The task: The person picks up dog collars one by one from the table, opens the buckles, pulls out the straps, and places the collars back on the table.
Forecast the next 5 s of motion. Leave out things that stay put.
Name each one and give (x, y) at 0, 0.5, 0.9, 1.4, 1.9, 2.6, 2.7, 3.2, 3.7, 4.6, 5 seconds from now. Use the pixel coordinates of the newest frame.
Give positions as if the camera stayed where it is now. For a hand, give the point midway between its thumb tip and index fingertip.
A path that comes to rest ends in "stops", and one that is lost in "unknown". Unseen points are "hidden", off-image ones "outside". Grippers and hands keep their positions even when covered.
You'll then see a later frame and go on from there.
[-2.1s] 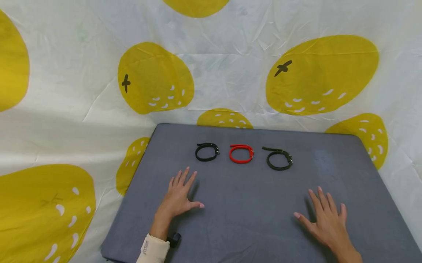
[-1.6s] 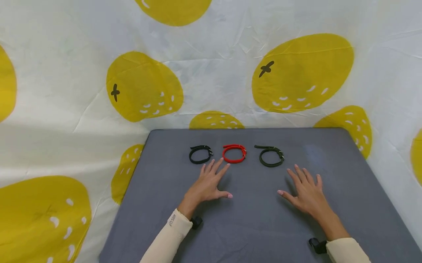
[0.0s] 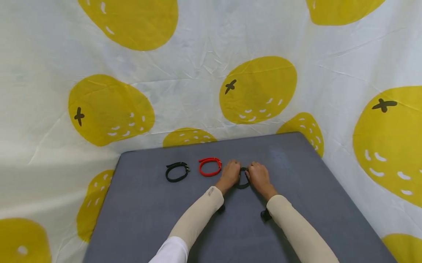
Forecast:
dark green dog collar: (243, 178) (233, 174) (224, 184) (218, 191) (220, 194) (219, 196) (218, 197) (220, 199) (218, 197) (216, 196) (214, 198)
left hand: (242, 170) (234, 165) (226, 174) (224, 189) (224, 192) (224, 196) (223, 197) (224, 200) stops
right hand: (253, 173) (241, 167) (232, 175) (227, 192) (230, 194) (228, 197) (229, 199) (233, 201) (230, 197) (225, 199) (230, 199)

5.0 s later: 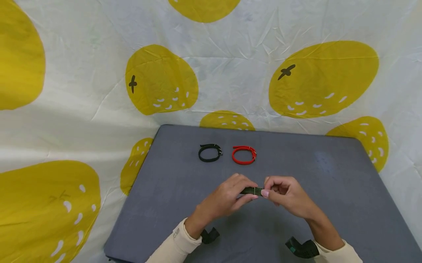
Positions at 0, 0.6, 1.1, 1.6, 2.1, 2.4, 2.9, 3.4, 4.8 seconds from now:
left hand: (261, 196) (262, 195) (261, 195) (259, 196) (260, 195) (260, 195) (258, 195) (254, 191) (252, 190)
right hand: (271, 196) (270, 193) (268, 194) (264, 194) (265, 194) (266, 194) (266, 194) (268, 190) (256, 197)

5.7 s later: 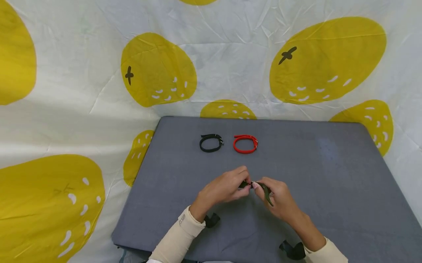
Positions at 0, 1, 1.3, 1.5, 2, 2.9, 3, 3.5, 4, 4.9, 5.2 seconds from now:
dark green dog collar: (256, 186) (254, 185) (253, 185) (254, 182) (245, 178) (247, 177) (247, 177) (247, 175) (246, 178) (247, 184) (248, 186)
left hand: (253, 186) (252, 184) (252, 181) (254, 181) (253, 183) (254, 177) (254, 177) (257, 177) (258, 182) (256, 186) (254, 189)
right hand: (259, 190) (264, 182) (265, 181) (264, 179) (256, 180) (264, 182) (265, 183) (268, 183) (263, 186) (267, 189) (268, 189)

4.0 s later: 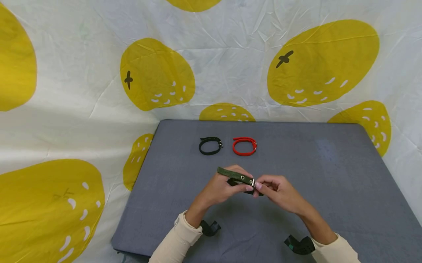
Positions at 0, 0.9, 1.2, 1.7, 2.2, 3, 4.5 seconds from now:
dark green dog collar: (245, 182) (245, 188) (246, 189) (248, 189) (251, 187) (254, 186) (251, 189)
left hand: (256, 185) (254, 189) (252, 192) (255, 194) (259, 191) (257, 190) (253, 192)
right hand: (261, 190) (266, 192) (266, 192) (263, 193) (263, 191) (271, 187) (261, 192)

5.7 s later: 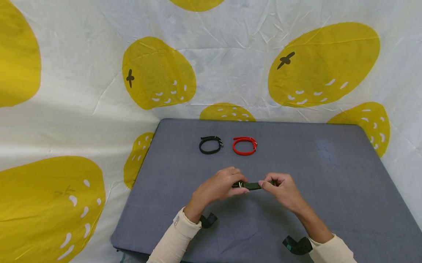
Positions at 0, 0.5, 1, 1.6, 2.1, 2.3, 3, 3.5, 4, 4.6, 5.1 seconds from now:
dark green dog collar: (253, 186) (252, 185) (252, 184) (261, 186) (263, 183) (263, 186) (265, 211) (262, 209) stops
left hand: (252, 190) (245, 186) (235, 177) (216, 160) (207, 175) (205, 179) (211, 200) (205, 202) (204, 202) (225, 174) (255, 145)
right hand: (267, 186) (276, 179) (283, 174) (309, 163) (313, 180) (313, 186) (323, 214) (320, 218) (319, 215) (289, 178) (260, 145)

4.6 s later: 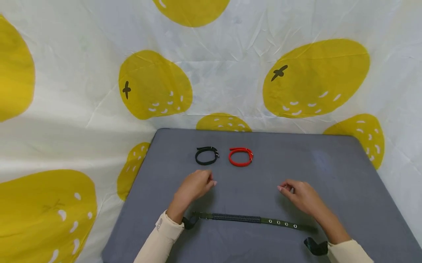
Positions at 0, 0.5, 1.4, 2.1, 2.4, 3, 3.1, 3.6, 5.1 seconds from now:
red dog collar: (241, 156) (245, 157) (243, 163) (242, 162) (242, 163) (246, 178) (246, 180) (248, 188) (247, 188)
left hand: (219, 184) (250, 155) (240, 158) (241, 154) (241, 155) (246, 172) (249, 175) (257, 185) (254, 190)
right hand: (284, 189) (255, 154) (254, 157) (252, 155) (256, 157) (262, 177) (262, 180) (261, 188) (261, 188)

